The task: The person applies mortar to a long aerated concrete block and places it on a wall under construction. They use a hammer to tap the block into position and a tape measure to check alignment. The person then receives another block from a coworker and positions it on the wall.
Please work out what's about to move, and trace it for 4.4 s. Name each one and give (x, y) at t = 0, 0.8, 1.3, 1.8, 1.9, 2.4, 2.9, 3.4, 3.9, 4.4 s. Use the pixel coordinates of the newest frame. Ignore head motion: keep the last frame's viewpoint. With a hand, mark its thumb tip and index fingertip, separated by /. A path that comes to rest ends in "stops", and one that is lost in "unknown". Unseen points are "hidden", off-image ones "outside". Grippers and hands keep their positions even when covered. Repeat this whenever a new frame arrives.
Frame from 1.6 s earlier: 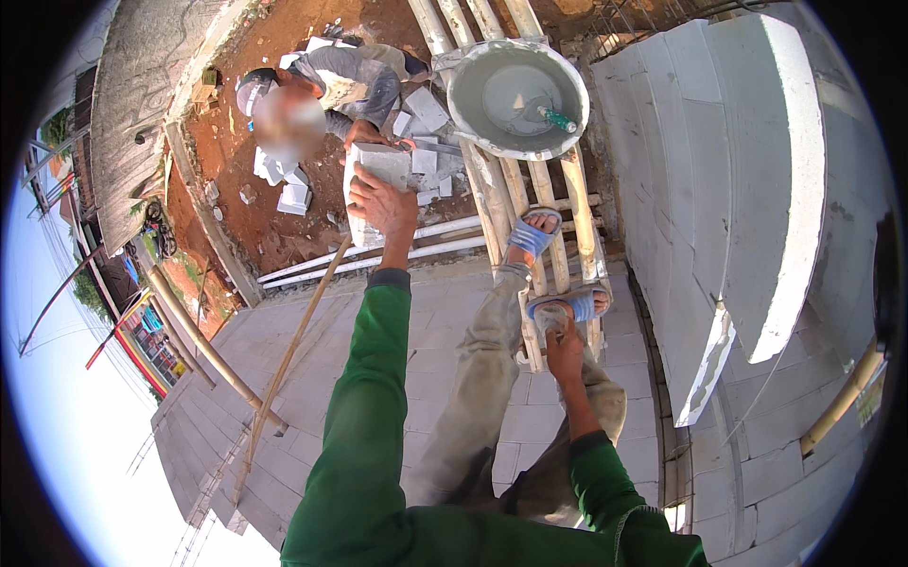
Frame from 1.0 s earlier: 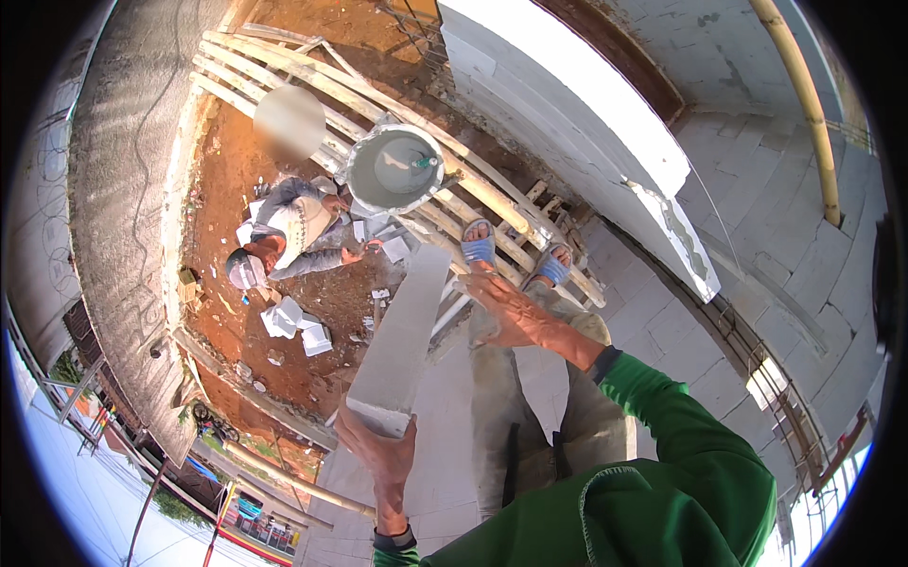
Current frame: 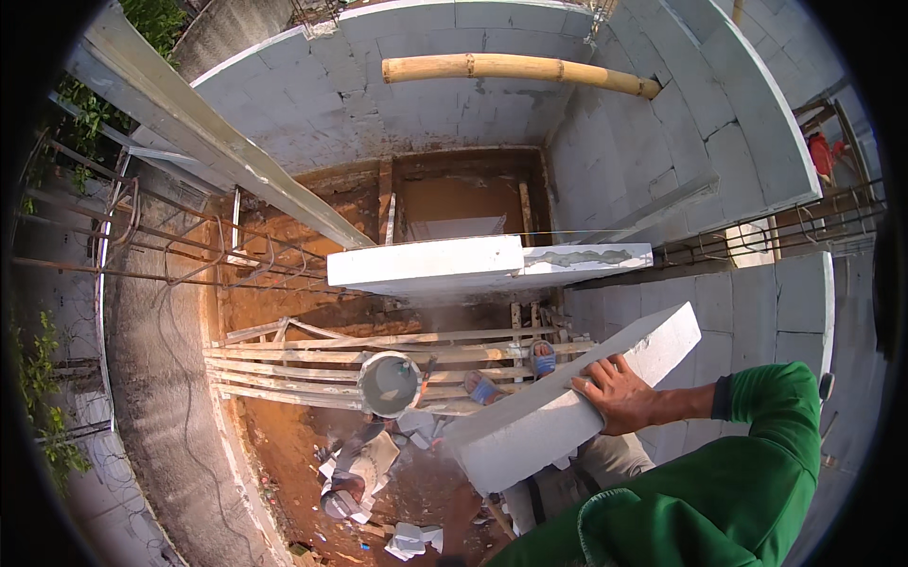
long white aerated concrete block: (570, 400) (605, 374) (609, 372) (606, 346) (606, 320) (597, 264) (590, 260) (590, 255) stops
left hand: (483, 483)/(463, 460) (580, 406)/(590, 358) (546, 419)/(546, 366) (555, 383)/(555, 334) (560, 355)/(564, 309) (558, 280)/(566, 244) (553, 275)/(561, 239) (551, 276)/(558, 243) (500, 281)/(510, 258) (499, 276)/(506, 256)
right hand: (601, 427)/(571, 382) (620, 400)/(602, 361) (614, 399)/(594, 350) (651, 352)/(632, 321) (651, 326)/(636, 298) (637, 276)/(629, 245) (628, 269)/(620, 238) (627, 265)/(620, 239) (640, 271)/(656, 247) (648, 269)/(654, 245)

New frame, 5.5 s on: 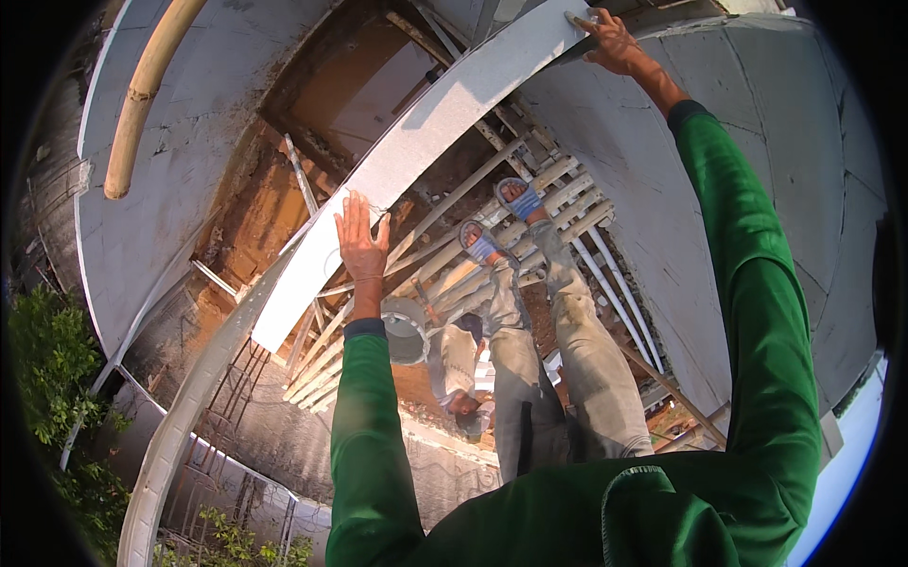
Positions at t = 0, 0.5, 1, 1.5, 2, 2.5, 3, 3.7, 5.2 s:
long white aerated concrete block: (451, 102) (452, 98) (455, 98) (466, 87) stops
left hand: (382, 217)/(364, 196) (381, 222)/(365, 202) (375, 221)/(361, 202) (498, 319)/(498, 294) (468, 365)/(461, 358) (442, 350)/(435, 348) (449, 370)/(439, 361) (420, 352)/(416, 350) (440, 341)/(435, 336)
right hand: (587, 51)/(570, 15) (586, 60)/(559, 17) (586, 47)/(555, 21) (516, 232)/(515, 197) (530, 308)/(525, 299) unknown

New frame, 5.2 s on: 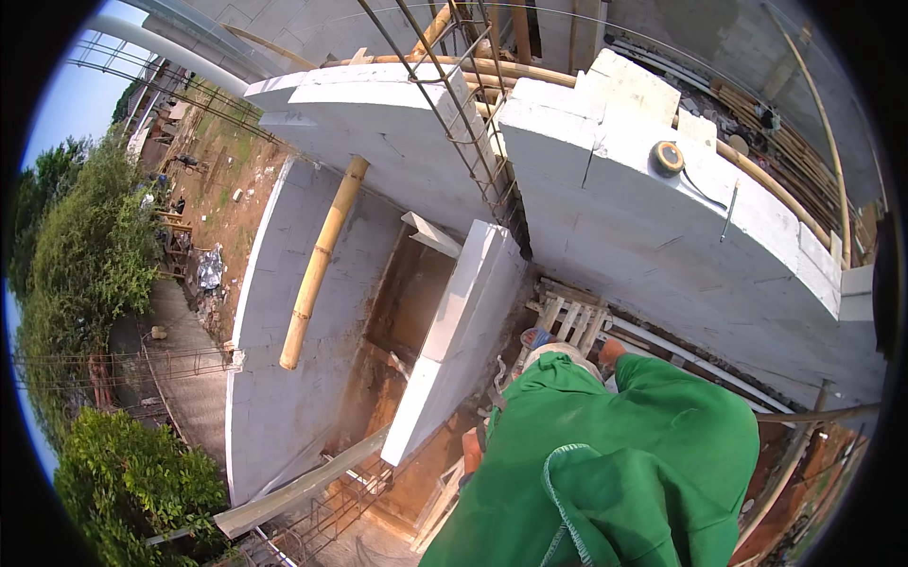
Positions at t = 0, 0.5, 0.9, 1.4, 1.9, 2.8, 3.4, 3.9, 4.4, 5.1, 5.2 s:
orange and black tape measure: (667, 157) (667, 157) (668, 139) (669, 122) (502, 318) (522, 365) (506, 380) (521, 378) (536, 387) (569, 405) (570, 406)
left hand: (484, 419)/(484, 421) (476, 424)/(479, 424) (503, 420)/(503, 426) (505, 415)/(512, 414) (455, 372)/(466, 355) (513, 401)/(514, 390) (511, 382)/(511, 383) (524, 364)/(522, 367) (535, 375)/(533, 378) (562, 392)/(563, 395) (561, 392)/(563, 395)
right hand: (599, 351)/(603, 353) (552, 288)/(554, 278) (637, 106)/(654, 91) (652, 118)/(679, 112) (494, 299)/(490, 305) (517, 373)/(516, 369) (542, 285)/(546, 281) (545, 334)/(547, 335) (561, 345)/(562, 346) (587, 370)/(587, 352) (586, 369)/(586, 351)

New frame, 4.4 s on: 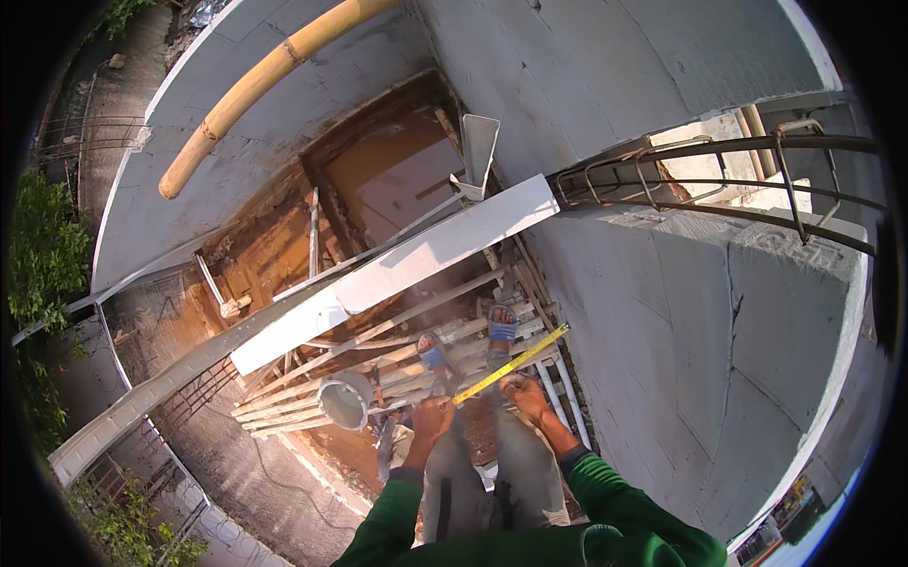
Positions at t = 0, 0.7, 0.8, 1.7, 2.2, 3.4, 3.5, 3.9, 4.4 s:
orange and black tape measure: (443, 407) (462, 440) (461, 441) (448, 414) (435, 302) (432, 265) (433, 265) (443, 275) (419, 400)
left hand: (452, 404)/(447, 399) (465, 432)/(463, 431) (464, 431)/(463, 430) (452, 402)/(448, 398) (451, 298)/(447, 296) (457, 263)/(448, 268) (457, 262)/(448, 267) (467, 277)/(453, 266) (447, 404)/(420, 380)
right hand: (502, 387)/(502, 387) (506, 431)/(519, 407) (506, 430)/(518, 406) (494, 424)/(507, 404) (474, 417)/(489, 404) (474, 428)/(487, 410) (473, 428)/(487, 410) (472, 426)/(488, 407) (477, 420)/(492, 402)

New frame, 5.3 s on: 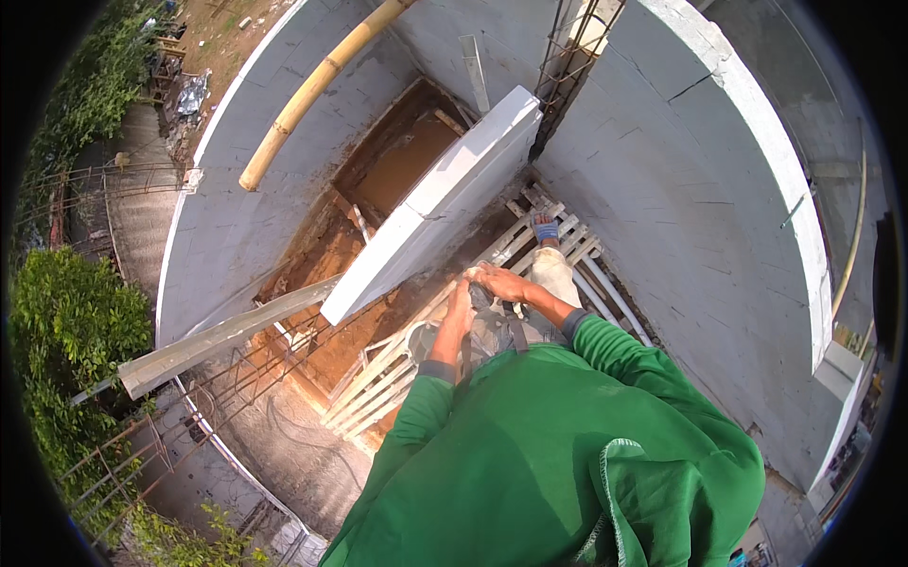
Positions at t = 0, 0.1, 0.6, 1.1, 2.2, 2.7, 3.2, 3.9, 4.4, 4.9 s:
orange and black tape measure: (472, 279) (469, 269) (560, 221) (607, 277) (592, 306) (718, 161) (768, 141) (773, 146) stops
left hand: (464, 275)/(478, 275) (458, 260)/(477, 262) (420, 278)/(428, 270) (466, 381)/(465, 386) (428, 344)/(432, 347) (421, 327)/(422, 326) (447, 344)/(447, 344) (394, 272)/(397, 265) (425, 243)/(422, 240) (472, 229)/(465, 229)
right hand: (474, 284)/(474, 273) (465, 276)/(470, 274) (543, 203)/(539, 216) (611, 263)/(601, 262) (609, 292)/(596, 294) (707, 153)/(733, 153) (751, 133)/(779, 136) (499, 387)/(501, 389) (548, 371)/(561, 378) (572, 375)/(580, 381)

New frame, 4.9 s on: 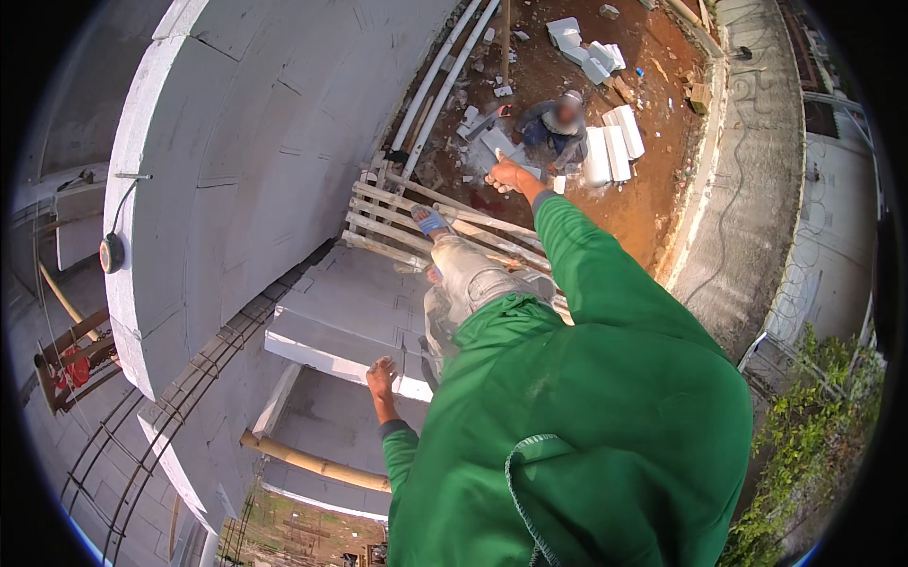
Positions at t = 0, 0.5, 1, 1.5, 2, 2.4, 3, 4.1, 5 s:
left hand: (381, 358)/(386, 356) (366, 322)/(368, 320) (328, 287)/(331, 289) (373, 296)/(368, 290) (421, 203)/(415, 195) (431, 192)/(428, 181) (438, 191)/(437, 177) (426, 193)/(426, 179) (425, 193)/(423, 180)
right hand: (487, 178)/(494, 156) (468, 168)/(470, 165) (496, 293)/(497, 293) (465, 257)/(468, 254) (429, 194)/(430, 189) (445, 166)/(446, 162) (445, 157)/(444, 153) (425, 162)/(424, 158) (418, 163)/(417, 159)

